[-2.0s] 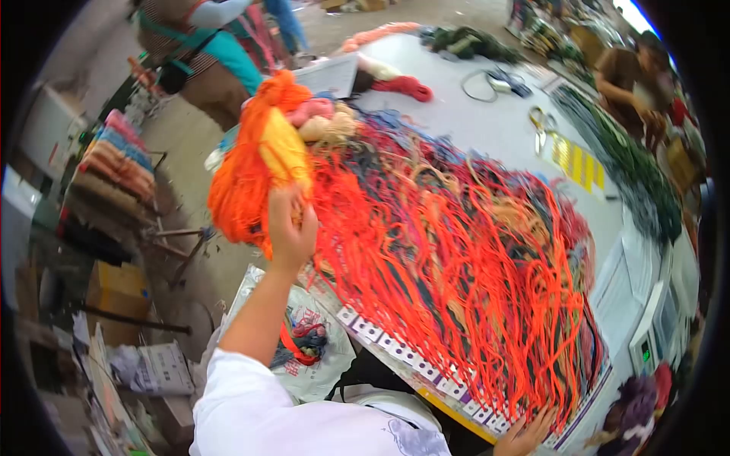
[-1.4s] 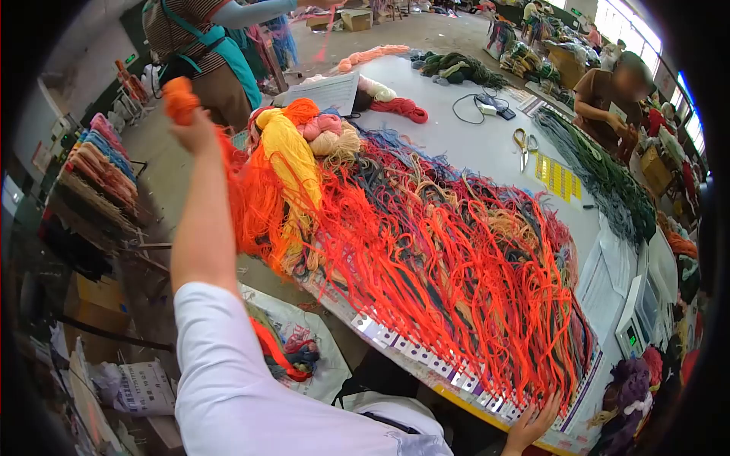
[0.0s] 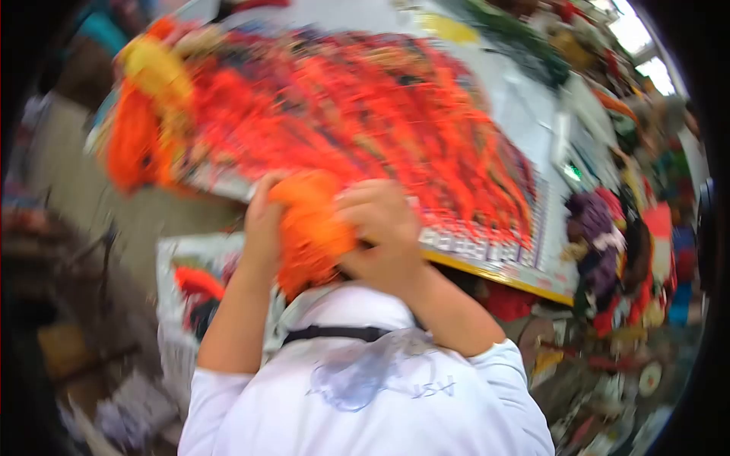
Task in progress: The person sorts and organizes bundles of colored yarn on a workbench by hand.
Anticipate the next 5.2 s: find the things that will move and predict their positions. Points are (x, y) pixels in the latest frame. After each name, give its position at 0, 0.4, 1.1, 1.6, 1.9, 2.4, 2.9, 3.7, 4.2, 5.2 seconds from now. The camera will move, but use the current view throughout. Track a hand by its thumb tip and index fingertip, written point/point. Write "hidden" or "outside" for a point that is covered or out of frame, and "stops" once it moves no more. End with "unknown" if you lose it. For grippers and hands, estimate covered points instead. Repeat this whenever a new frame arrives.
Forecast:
orange yarn skein: (308, 226) (275, 256) (274, 242) (279, 243) (281, 235) (280, 221) (272, 234) (262, 232) stops
left hand: (289, 198)/(298, 184) (212, 240)/(224, 228) (258, 225)/(289, 216) (298, 256)/(311, 229) (301, 246)/(294, 204) (303, 232)/(286, 185) (294, 238)/(300, 202) (297, 253)/(290, 206) (293, 249)/(292, 201) (292, 250)/(297, 202)
right hand: (338, 229)/(345, 216) (329, 179)/(324, 181) (291, 252)/(289, 243) (306, 266)/(308, 257) (315, 256)/(314, 249) (319, 245)/(314, 247) (317, 250)/(308, 254) (309, 266)/(311, 263) (318, 263)/(312, 261) (320, 250)/(320, 248)

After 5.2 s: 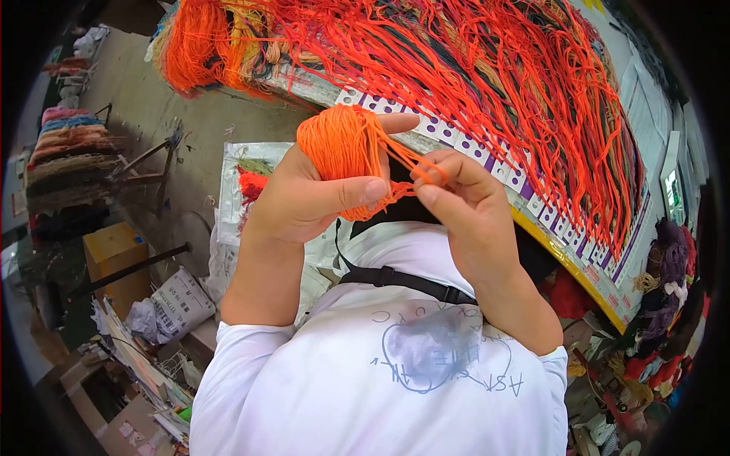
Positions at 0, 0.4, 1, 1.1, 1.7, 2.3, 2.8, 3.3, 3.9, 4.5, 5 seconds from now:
orange yarn skein: (344, 148) (344, 148) (240, 155) (221, 145) (149, 171) (298, 83) (302, 88) (260, 74) (301, 69) (197, 49) (208, 102)
thin bunch of orange yarn strands: hidden hidden (520, 124) (541, 118) (588, 163) (481, 135) (482, 129) (464, 137) (353, 80) (266, 49) (258, 46)
left hand: (383, 186)/(397, 118) (393, 187)/(395, 120) (187, 157)/(199, 158) (147, 155)/(154, 140) (161, 150)/(184, 108) (332, 93)/(339, 93) (341, 96)/(344, 95) (288, 67)/(290, 71) (333, 91)/(329, 78) (170, 4)/(173, 3) (190, 74)/(282, 31)
right hand: (419, 192)/(419, 188) (399, 209)/(405, 206) (636, 161)/(613, 135) (677, 205)/(671, 177) (661, 142)/(640, 116) (355, 97)/(361, 98) (356, 99)/(361, 99) (362, 106)/(364, 97) (354, 87)/(356, 55) (369, 106)/(369, 92) (344, 84)/(362, 51)

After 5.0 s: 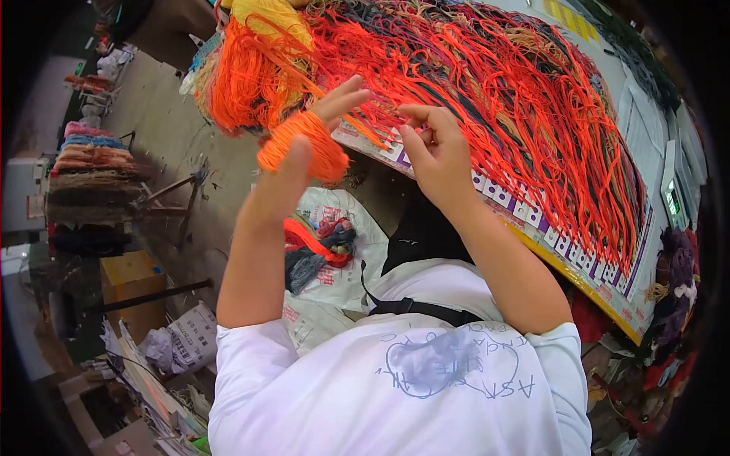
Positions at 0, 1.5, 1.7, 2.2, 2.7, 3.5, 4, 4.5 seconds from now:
orange yarn skein: (302, 146) (365, 176) (367, 173) (383, 206) (375, 205) (364, 179) (349, 182) (283, 208)
left hand: (295, 119)/(362, 92) (408, 183)/(424, 159) (420, 182)/(427, 158) (373, 153)/(431, 140) (366, 159)/(426, 138) (401, 197)/(424, 158) (393, 201)/(410, 175) (181, 192)/(184, 171)
right hand: (398, 139)/(411, 110) (437, 206)/(418, 208) (423, 210)/(418, 205) (424, 211)/(419, 198) (419, 216)/(416, 214) (422, 211)/(420, 206) (425, 207)/(425, 207) (689, 245)/(688, 224)

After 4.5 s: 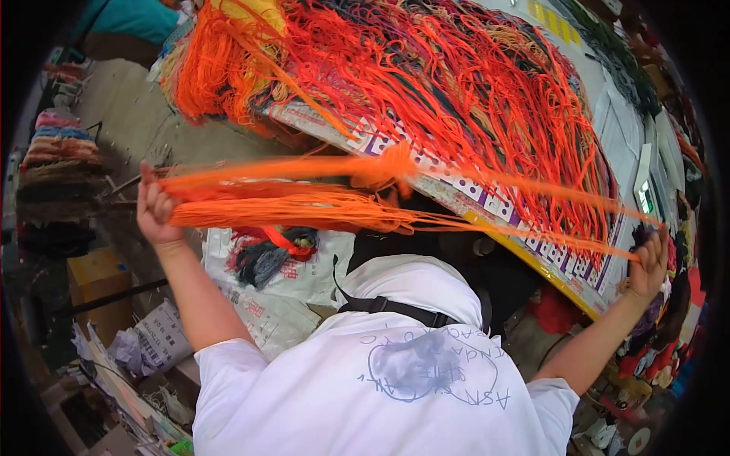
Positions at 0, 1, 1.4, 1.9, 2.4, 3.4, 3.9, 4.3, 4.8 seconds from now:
orange yarn skein: (245, 199) (347, 131) (349, 130) (291, 137) (354, 121) (156, 93) (157, 142) (160, 172) (165, 200)
thin bunch of orange yarn strands: (547, 217) (488, 187) (485, 190) (386, 149) (391, 131) (322, 119) stops
left hand: (141, 184)/(145, 161) (378, 144)/(378, 147) (384, 147)/(378, 149) (284, 95)/(292, 93) (387, 140)/(377, 129) (113, 27)/(119, 21) unknown
right hand: (665, 242)/(663, 223) (390, 144)/(392, 146) (391, 152)/(394, 149) (403, 163)/(406, 156) (397, 136)/(400, 130) (398, 144)/(402, 139) unknown

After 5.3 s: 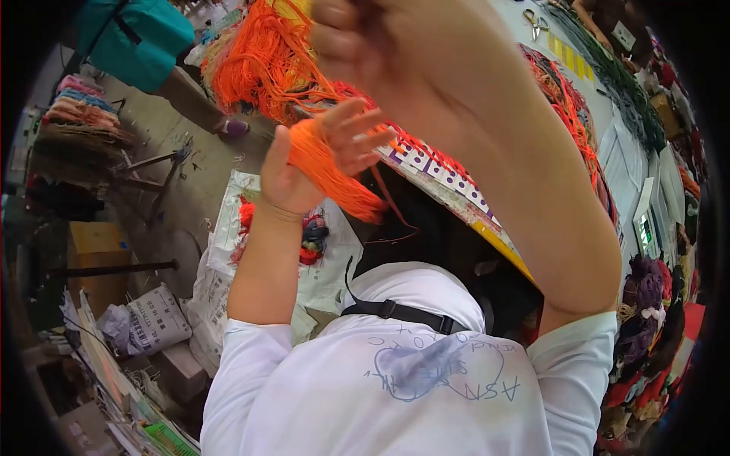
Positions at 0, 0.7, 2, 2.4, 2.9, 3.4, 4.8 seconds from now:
orange yarn skein: (325, 165) (153, 212) (373, 177) (378, 183) (369, 173) (374, 175) (275, 176)
left hand: (273, 123)/(362, 99) (28, 174)/(30, 197) (387, 163)/(426, 162) (403, 181)/(438, 166) (405, 187)/(420, 170) (399, 186)/(425, 175) (169, 142)/(168, 147)
right hand: outside (371, 124)/(371, 118) (422, 197)/(407, 189) (407, 208)/(405, 203) (425, 199)/(414, 207) (427, 208)/(414, 210) (666, 314)/(667, 305)

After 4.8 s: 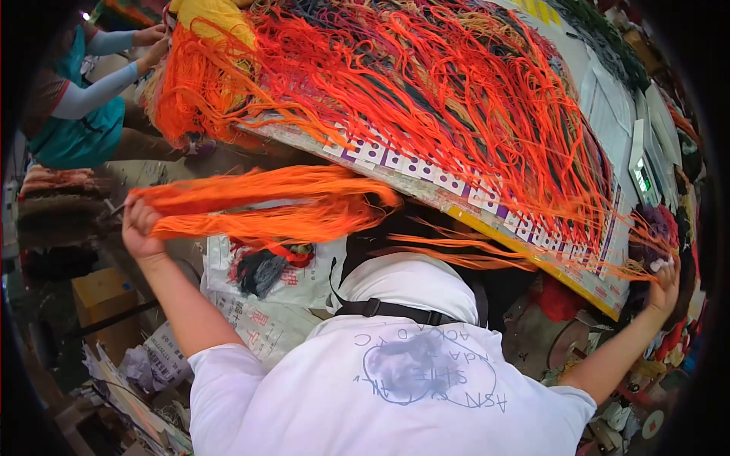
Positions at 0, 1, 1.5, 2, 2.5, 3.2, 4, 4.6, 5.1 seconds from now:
orange yarn skein: (234, 203) (338, 141) (323, 134) (301, 121) (263, 117) (296, 127) (323, 172) (334, 168) (350, 171)
thin bunch of orange yarn strands: (559, 253) (494, 175) (485, 161) (475, 172) (357, 141) (346, 132) (305, 109) stops
left hand: (126, 201)/(126, 206) (371, 151)/(373, 152) (350, 138)/(350, 137) (316, 114)/(317, 106) (282, 97)/(272, 96) (313, 90)/(351, 85) (355, 176)/(378, 160) (382, 184)/(398, 164) (378, 159)/(404, 151)
right hand: (676, 269)/(676, 259) (382, 150)/(385, 150) (385, 162)/(387, 152) (387, 152)/(391, 146) (396, 155)/(399, 145) (375, 164)/(378, 150) (395, 198)/(386, 202) (413, 213)/(389, 216) (412, 201)/(398, 191)

